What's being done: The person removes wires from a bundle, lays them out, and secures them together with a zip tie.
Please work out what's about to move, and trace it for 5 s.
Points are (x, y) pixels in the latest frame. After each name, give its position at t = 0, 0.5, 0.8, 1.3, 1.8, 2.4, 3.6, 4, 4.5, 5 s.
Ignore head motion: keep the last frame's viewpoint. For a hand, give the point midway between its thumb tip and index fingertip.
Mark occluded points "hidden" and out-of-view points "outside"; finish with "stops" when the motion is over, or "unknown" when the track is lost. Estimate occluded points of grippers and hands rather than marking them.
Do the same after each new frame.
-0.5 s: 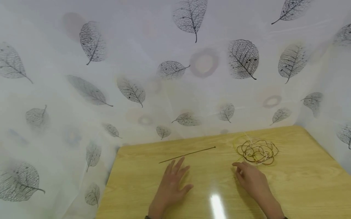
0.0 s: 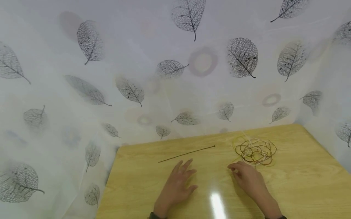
tangled bundle of colored wires: (255, 151) (255, 151) (255, 151) (256, 151) (250, 154) (250, 155) (247, 147) (250, 147) stops
yellow wire: hidden hidden hidden hidden (228, 166) (226, 166) (213, 159) stops
left hand: (197, 179) (215, 175) (218, 173) (224, 171) (231, 167) (225, 167) (183, 166) (171, 168) stops
right hand: (231, 172) (236, 171) (255, 158) (248, 163) (229, 168) (228, 167) (246, 157) (249, 155) (252, 152) (252, 155)

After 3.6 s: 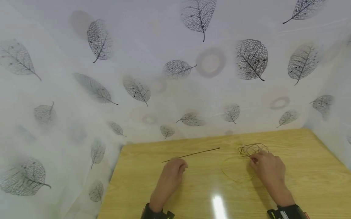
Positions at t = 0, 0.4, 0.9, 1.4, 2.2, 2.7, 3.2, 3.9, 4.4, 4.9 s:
tangled bundle of colored wires: (254, 150) (257, 150) (258, 149) (259, 150) (263, 149) (267, 149) (268, 149) (269, 149) (271, 150) (272, 150)
yellow wire: (218, 161) (215, 162) (214, 161) (215, 161) (213, 160) (208, 162) (205, 163) (203, 163) (200, 164) (200, 164)
left hand: (187, 167) (176, 169) (172, 171) (174, 170) (165, 168) (152, 170) (145, 173) (138, 172) (133, 173) (132, 173)
right hand: (252, 160) (255, 159) (258, 156) (258, 158) (263, 157) (265, 157) (267, 159) (268, 159) stops

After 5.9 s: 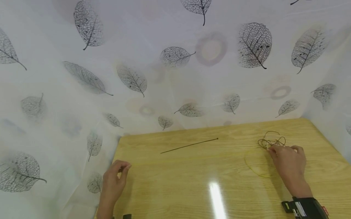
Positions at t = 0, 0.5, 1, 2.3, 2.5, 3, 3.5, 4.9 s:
tangled bundle of colored wires: (272, 142) (272, 142) (272, 143) (276, 142) (276, 141) (278, 149) stops
yellow wire: (200, 156) (199, 157) (198, 157) (192, 159) (192, 156) (208, 172) (214, 185) (218, 183)
left hand: (129, 167) (126, 166) (124, 166) (110, 166) (110, 165) (123, 179) (130, 187) (138, 184)
right hand: (270, 151) (270, 153) (271, 152) (274, 149) (275, 150) (291, 165) (297, 184) (288, 172)

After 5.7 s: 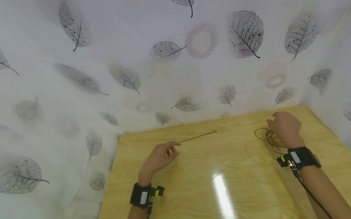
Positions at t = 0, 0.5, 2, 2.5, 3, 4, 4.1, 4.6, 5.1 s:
white wire: hidden (254, 123) (230, 133) (223, 134) (218, 135) (173, 144) (183, 140) (167, 136) (191, 163)
left hand: (180, 150) (199, 147) (204, 135) (179, 141) (162, 147) (159, 144) (162, 142) (134, 137) (135, 173)
right hand: (271, 119) (253, 122) (255, 134) (272, 130) (276, 125) (222, 140) (205, 143) (198, 143) (245, 161)

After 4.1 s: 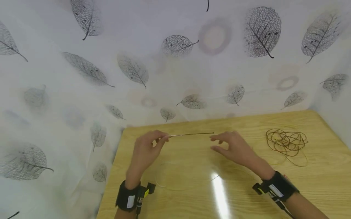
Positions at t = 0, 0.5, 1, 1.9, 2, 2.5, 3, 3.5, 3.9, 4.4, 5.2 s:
white wire: (189, 137) (173, 133) (195, 161) (202, 176) (205, 172) (203, 153) (204, 154) (205, 155) (205, 165) (212, 179) (209, 173)
left hand: (168, 138) (140, 132) (138, 167) (146, 183) (146, 183) (161, 182) (178, 181) (185, 184) (173, 181) (159, 181) (164, 181)
right hand: (211, 143) (204, 142) (251, 163) (257, 178) (255, 177) (251, 179) (253, 179) (255, 182) (260, 182) (268, 178) (255, 176)

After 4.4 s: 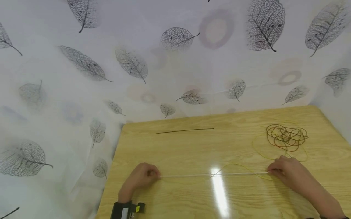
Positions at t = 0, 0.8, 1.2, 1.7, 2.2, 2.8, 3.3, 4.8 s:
tangled bundle of colored wires: (286, 137) (286, 137) (286, 137) (286, 137) (286, 137) (279, 132) (278, 134) (277, 126)
white wire: (213, 175) (209, 169) (211, 155) stops
dark brown wire: hidden hidden hidden hidden hidden hidden (267, 118) (253, 106)
left hand: (159, 177) (164, 177) (169, 170) (169, 170) (174, 162) (184, 158) (196, 146) (249, 110)
right hand: (269, 173) (255, 172) (248, 169) (263, 154) (276, 133) (275, 134) (271, 119) (262, 106)

